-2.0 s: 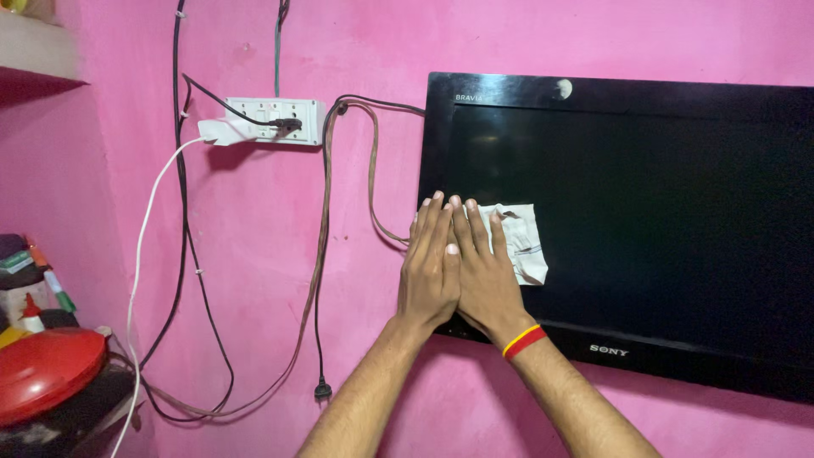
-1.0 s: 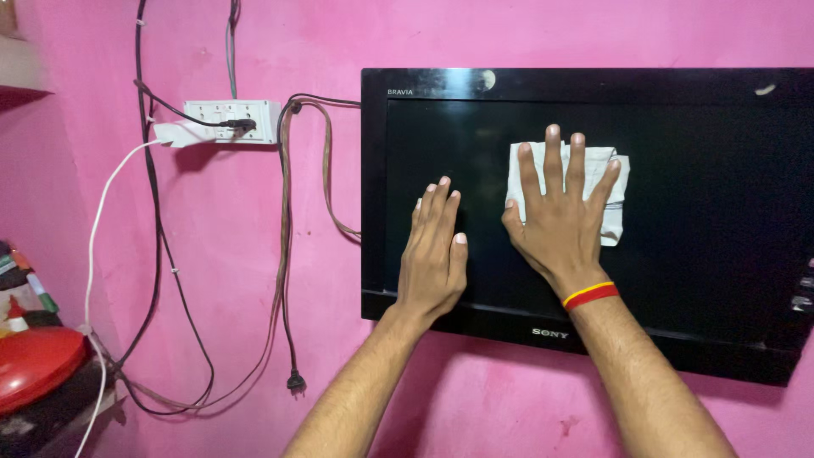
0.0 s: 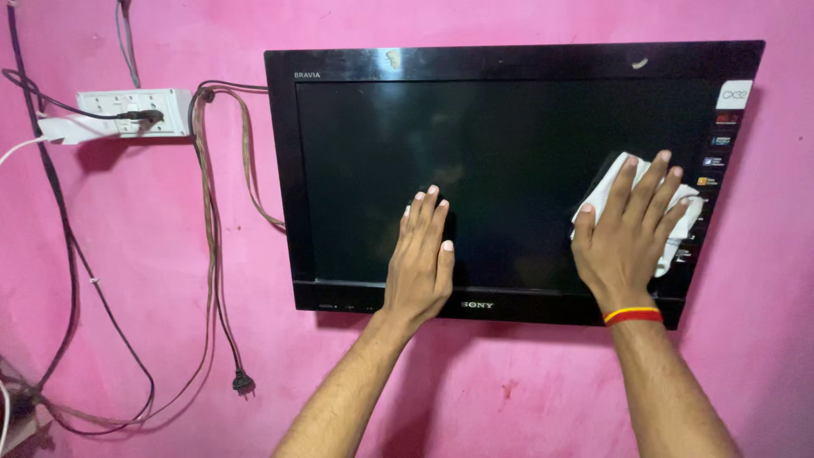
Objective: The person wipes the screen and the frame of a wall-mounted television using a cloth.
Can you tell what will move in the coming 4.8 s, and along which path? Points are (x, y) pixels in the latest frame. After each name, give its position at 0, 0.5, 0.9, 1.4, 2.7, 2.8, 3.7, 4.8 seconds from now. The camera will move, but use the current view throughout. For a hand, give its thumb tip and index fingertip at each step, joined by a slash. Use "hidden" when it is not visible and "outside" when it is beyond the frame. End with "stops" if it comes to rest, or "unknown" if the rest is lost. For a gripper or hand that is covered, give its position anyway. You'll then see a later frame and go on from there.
white cleaning cloth: (637, 214) (605, 277) (538, 283) (438, 307) (597, 319) (572, 317) (630, 322) (608, 322)
left hand: (443, 243)/(442, 200) (432, 263)/(431, 223) (404, 270)/(401, 233) (400, 303)/(396, 267) (468, 334)/(466, 292) (467, 335)/(466, 293) (466, 336)/(469, 296) (471, 341)/(479, 295)
right hand: (588, 208)/(634, 162) (559, 263)/(615, 236) (489, 277)/(535, 246) (391, 323)/(401, 282) (548, 320)/(587, 288) (521, 321)/(555, 285) (576, 331)/(605, 293) (560, 332)/(579, 293)

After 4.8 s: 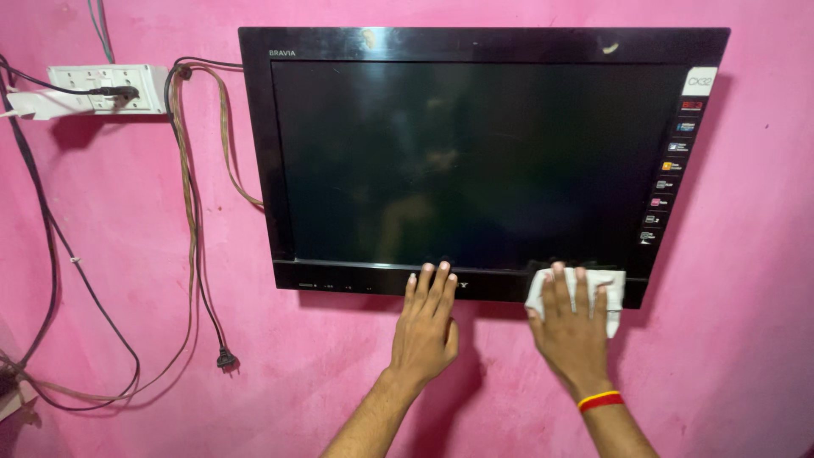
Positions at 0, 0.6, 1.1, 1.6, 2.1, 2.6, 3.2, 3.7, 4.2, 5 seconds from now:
white cleaning cloth: (576, 300) (597, 300) (532, 285) (640, 302) (598, 309) (466, 296) (315, 287) (292, 260) (293, 186) (320, 93)
left hand: (443, 319)/(451, 274) (462, 322)/(475, 276) (465, 322)/(475, 273) (465, 325)/(487, 280) (397, 328)/(412, 276) (336, 325)/(338, 273) (263, 316)/(248, 272) (234, 287)/(222, 250) (245, 230)/(225, 186) (276, 134)/(246, 88)
right hand: (531, 310)/(550, 272) (546, 304)/(569, 267) (492, 305)/(493, 263) (595, 309)/(612, 269) (537, 309)/(583, 278) (409, 304)/(449, 270) (269, 313)/(277, 268) (250, 303)/(240, 261) (255, 225)/(238, 178) (273, 129)/(258, 74)

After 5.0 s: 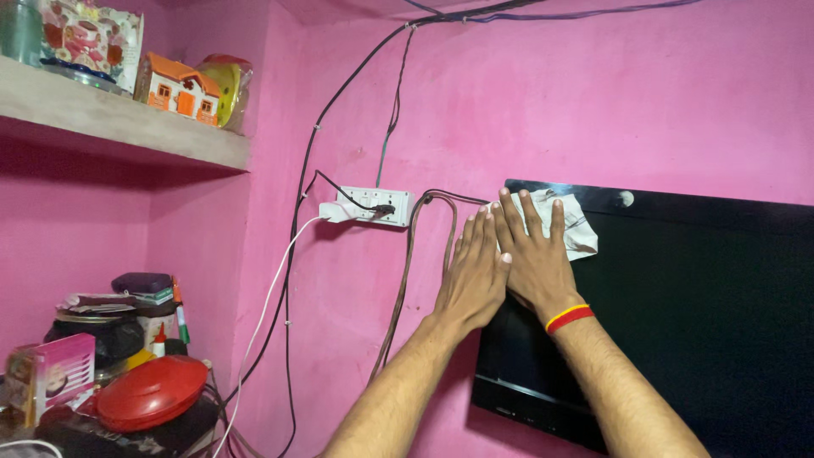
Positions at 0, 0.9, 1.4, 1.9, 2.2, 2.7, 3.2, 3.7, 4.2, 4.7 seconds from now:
white cleaning cloth: (547, 226) (635, 206) (692, 210) (749, 217) (788, 220) outside outside outside outside outside
left hand: (505, 255)/(486, 215) (587, 215)/(572, 174) (637, 218)/(627, 173) (690, 225)/(680, 174) (726, 226)/(713, 175) (803, 230)/(782, 174) outside outside (775, 190)/(746, 149) (744, 192)/(730, 161)
right hand: (495, 250)/(496, 206) (579, 226)/(584, 178) (632, 225)/(638, 174) (679, 233)/(691, 178) (714, 239)/(729, 178) (792, 255)/(800, 176) outside outside outside (776, 218)/(811, 172)

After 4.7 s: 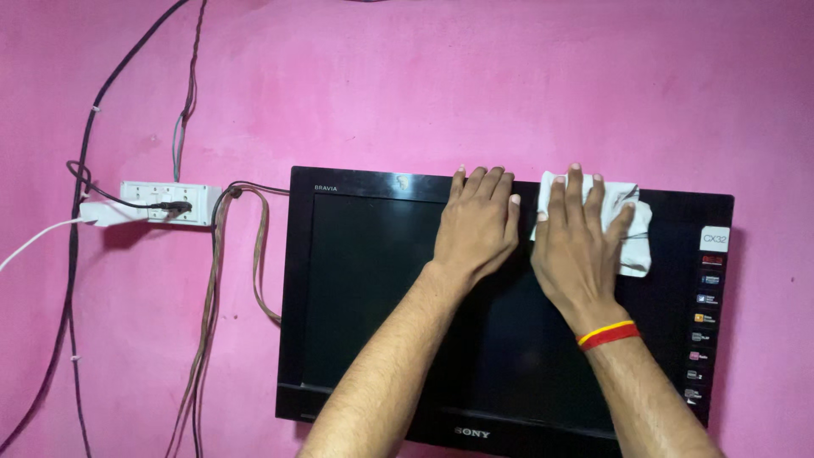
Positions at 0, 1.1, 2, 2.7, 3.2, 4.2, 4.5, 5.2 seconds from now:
white cleaning cloth: (594, 224) (663, 246) (661, 240) (651, 236) (695, 237) (660, 227) (713, 238) (670, 227)
left hand: (515, 199)/(507, 173) (523, 216)/(504, 181) (557, 235)/(549, 179) (559, 225)/(562, 180) (571, 220)/(566, 179) (575, 224)/(574, 179) (571, 233)/(574, 176) (592, 229)/(603, 179)
right hand: (540, 220)/(558, 183) (609, 234)/(635, 196) (609, 246)/(620, 200) (598, 236)/(609, 194) (639, 238)/(650, 196) (611, 233)/(614, 192) (660, 239)/(665, 200) (619, 236)/(622, 186)

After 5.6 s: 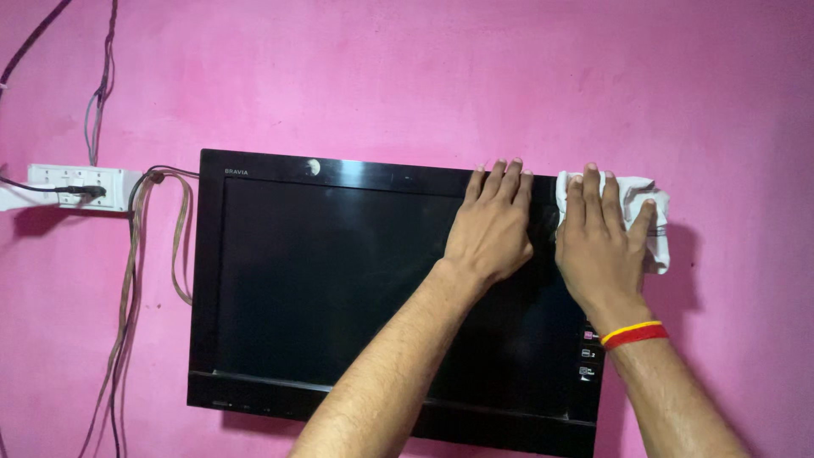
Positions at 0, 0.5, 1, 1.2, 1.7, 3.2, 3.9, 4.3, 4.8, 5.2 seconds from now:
white cleaning cloth: (613, 221) (623, 215) (651, 238) (653, 265) (665, 262) (671, 256) (680, 246) (688, 251) (692, 249) (678, 215)
left hand: (514, 229)/(523, 170) (552, 234)/(564, 172) (604, 268)/(620, 204) (614, 278)/(629, 214) (632, 276)/(641, 228) (669, 271)/(670, 223) (699, 273)/(694, 227) (684, 264)/(679, 230) (668, 257)/(671, 218) (664, 258)/(672, 221)
right hand: (570, 219)/(579, 180) (623, 222)/(636, 178) (645, 257)/(655, 216) (647, 286)/(650, 244) (672, 251)/(691, 215) (671, 240)/(664, 216) (682, 232)/(672, 220) (688, 237)/(681, 228) (693, 234)/(686, 224) (681, 196)/(674, 191)

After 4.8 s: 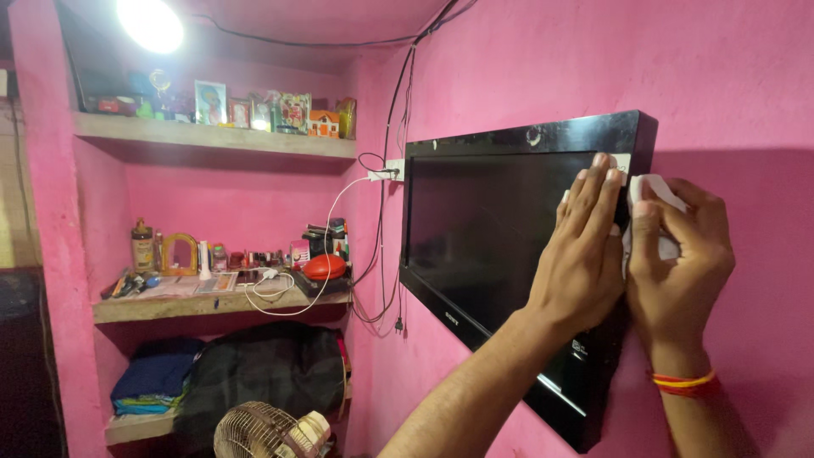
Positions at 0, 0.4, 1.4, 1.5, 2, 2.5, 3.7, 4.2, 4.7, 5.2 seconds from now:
white cleaning cloth: (653, 221) (658, 165) (654, 217) (659, 191) (667, 202) (680, 269) (677, 273) (699, 167) (676, 278) (704, 183)
right hand: (646, 196)/(645, 180) (649, 134)/(649, 125) (640, 190)/(640, 184) (641, 166)/(644, 159) (650, 172)/(651, 162) (663, 242)/(667, 218) (662, 248)/(660, 233) (682, 140)/(683, 137) (659, 249)/(658, 235) (677, 155)/(682, 149)

